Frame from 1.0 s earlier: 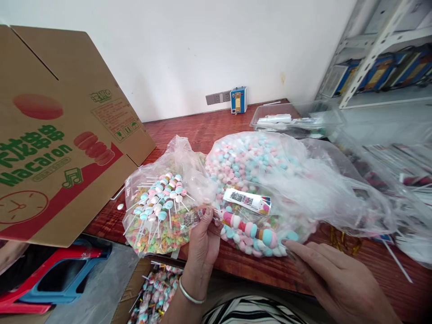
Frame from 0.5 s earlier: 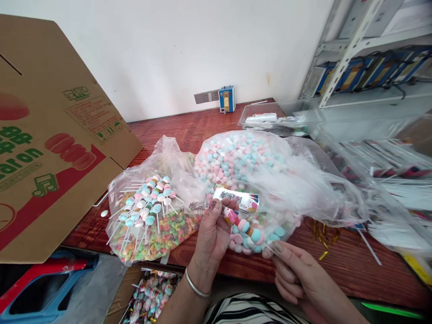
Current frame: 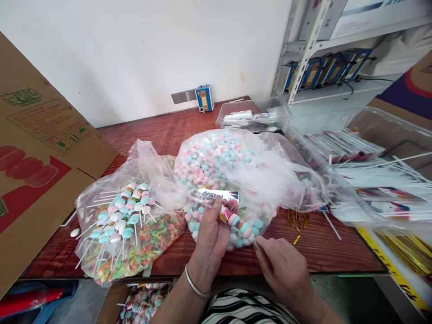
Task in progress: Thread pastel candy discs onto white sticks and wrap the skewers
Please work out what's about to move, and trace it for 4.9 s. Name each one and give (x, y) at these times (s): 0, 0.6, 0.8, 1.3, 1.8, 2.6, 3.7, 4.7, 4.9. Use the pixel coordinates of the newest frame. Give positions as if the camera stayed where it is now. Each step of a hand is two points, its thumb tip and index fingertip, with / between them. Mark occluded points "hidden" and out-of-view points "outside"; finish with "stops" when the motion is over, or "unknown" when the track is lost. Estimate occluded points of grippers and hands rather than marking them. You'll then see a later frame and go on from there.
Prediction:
pastel candy skewer on white stick: (238, 223) (244, 224) (247, 216) (247, 220) (253, 211) (252, 215) (250, 211) stops
clear printed wrapper sleeve: (216, 207) (231, 209) (235, 202) (241, 210) (246, 201) (244, 205) (245, 203) (243, 204) (242, 207)
left hand: (220, 199)/(222, 200) (235, 200)/(241, 206) (235, 198)/(240, 199) (237, 193)/(242, 197) (252, 200)/(259, 202) (243, 193)/(247, 198) (246, 192)/(247, 193) (242, 190)/(244, 190) (234, 184)/(238, 188)
right hand: (257, 247)/(253, 243) (253, 236)/(252, 249) (259, 235)/(256, 245) (260, 234)/(255, 233) (269, 228)/(262, 241) (265, 231)/(258, 232) (263, 233)/(261, 241) (264, 223)/(266, 239) (263, 227)/(266, 243)

